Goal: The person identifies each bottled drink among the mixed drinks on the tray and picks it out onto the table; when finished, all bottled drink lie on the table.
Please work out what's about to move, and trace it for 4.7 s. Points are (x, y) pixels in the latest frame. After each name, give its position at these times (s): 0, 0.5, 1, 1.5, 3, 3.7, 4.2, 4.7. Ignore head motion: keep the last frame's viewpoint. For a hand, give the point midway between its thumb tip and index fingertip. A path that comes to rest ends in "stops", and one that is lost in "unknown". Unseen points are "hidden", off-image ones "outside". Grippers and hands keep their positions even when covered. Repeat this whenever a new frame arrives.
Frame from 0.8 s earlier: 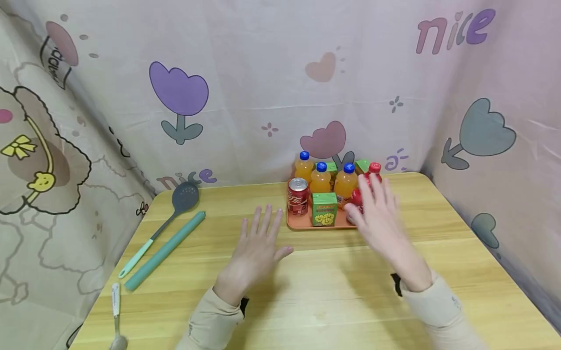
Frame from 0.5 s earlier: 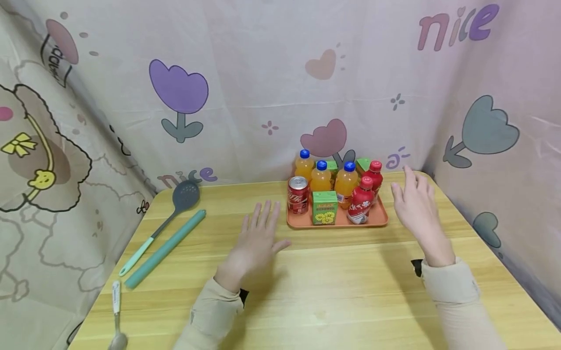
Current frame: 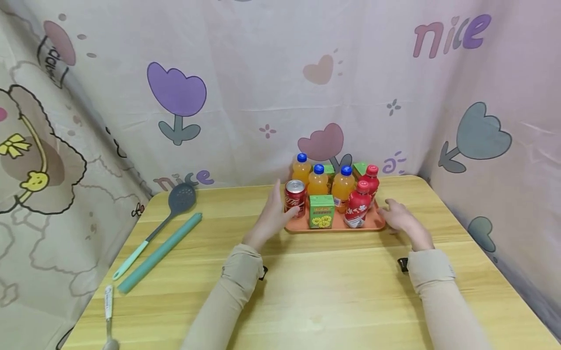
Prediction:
red cola can: (295, 198) (295, 196) (295, 196) (296, 196) (229, 184) (225, 181) (227, 183) (225, 185)
left hand: (283, 193) (290, 193) (291, 194) (293, 193) (223, 181) (218, 177) stops
right hand: (381, 205) (376, 212) (376, 213) stops

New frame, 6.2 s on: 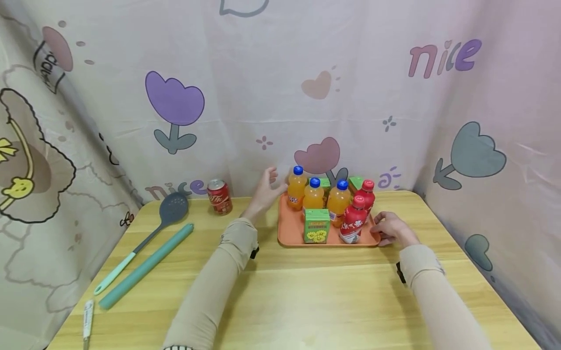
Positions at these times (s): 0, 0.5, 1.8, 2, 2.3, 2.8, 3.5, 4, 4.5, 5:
orange soda bottle with blue cap: (297, 189) (297, 189) (281, 182) (267, 181) (251, 183) (239, 189) (242, 193) stops
left hand: (275, 175) (286, 178) (276, 170) (265, 169) (247, 171) (234, 177) (236, 182) (236, 180) (227, 177) (212, 187)

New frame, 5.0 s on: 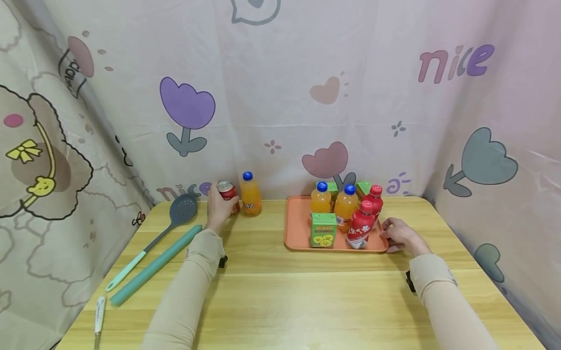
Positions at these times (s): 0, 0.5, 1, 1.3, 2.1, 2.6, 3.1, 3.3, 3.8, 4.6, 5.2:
red cola can: (228, 197) (232, 201) (284, 194) (297, 195) stops
orange soda bottle with blue cap: (321, 201) (321, 201) (321, 201) (321, 201) (321, 201) (321, 201) (321, 201) (321, 202) (320, 200) (290, 189) (252, 197)
left hand: (220, 189) (229, 196) (280, 189) (292, 190) (299, 183) (315, 195) (319, 198) (320, 198) (318, 193) (284, 177) (246, 186)

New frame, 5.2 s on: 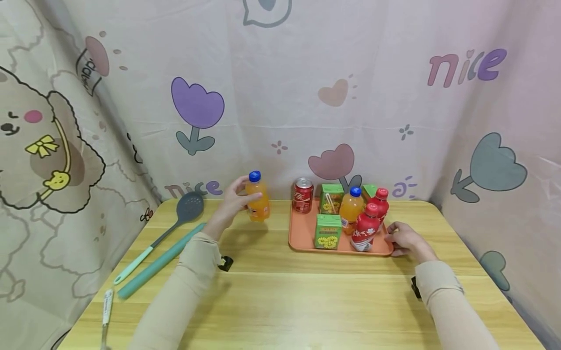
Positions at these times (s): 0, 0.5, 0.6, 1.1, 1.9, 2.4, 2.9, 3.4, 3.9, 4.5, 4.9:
orange soda bottle with blue cap: (258, 196) (236, 196) (233, 195) (229, 193) stops
left hand: (252, 185) (228, 184) (226, 183) (220, 181) (217, 181) (203, 161) (261, 154) (325, 178) (344, 191) (349, 200) (351, 198)

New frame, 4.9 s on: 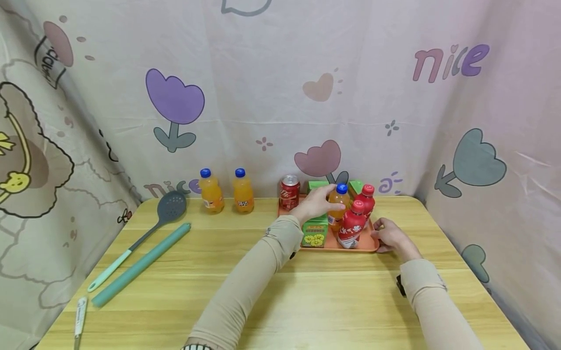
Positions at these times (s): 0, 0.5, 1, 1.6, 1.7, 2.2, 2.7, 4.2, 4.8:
orange soda bottle with blue cap: (338, 206) (334, 204) (328, 185) (306, 171) (299, 171) (262, 181) (232, 194) (207, 209) (208, 209)
left hand: (338, 196) (334, 192) (327, 171) (303, 154) (295, 154) (256, 165) (225, 181) (196, 197) (189, 180)

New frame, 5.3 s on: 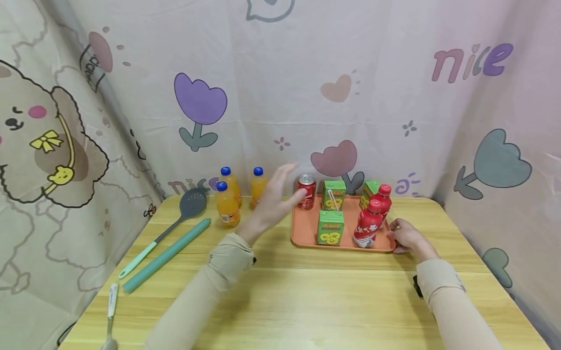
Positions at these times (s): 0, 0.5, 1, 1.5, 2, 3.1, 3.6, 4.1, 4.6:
red drink bottle with white label: (369, 224) (369, 224) (369, 224) (369, 223) (375, 220) (328, 192) (293, 191) (265, 195) (255, 201)
left hand: (297, 176) (350, 198) (364, 212) (369, 221) (376, 218) (325, 183) (290, 184) (261, 188) (248, 194)

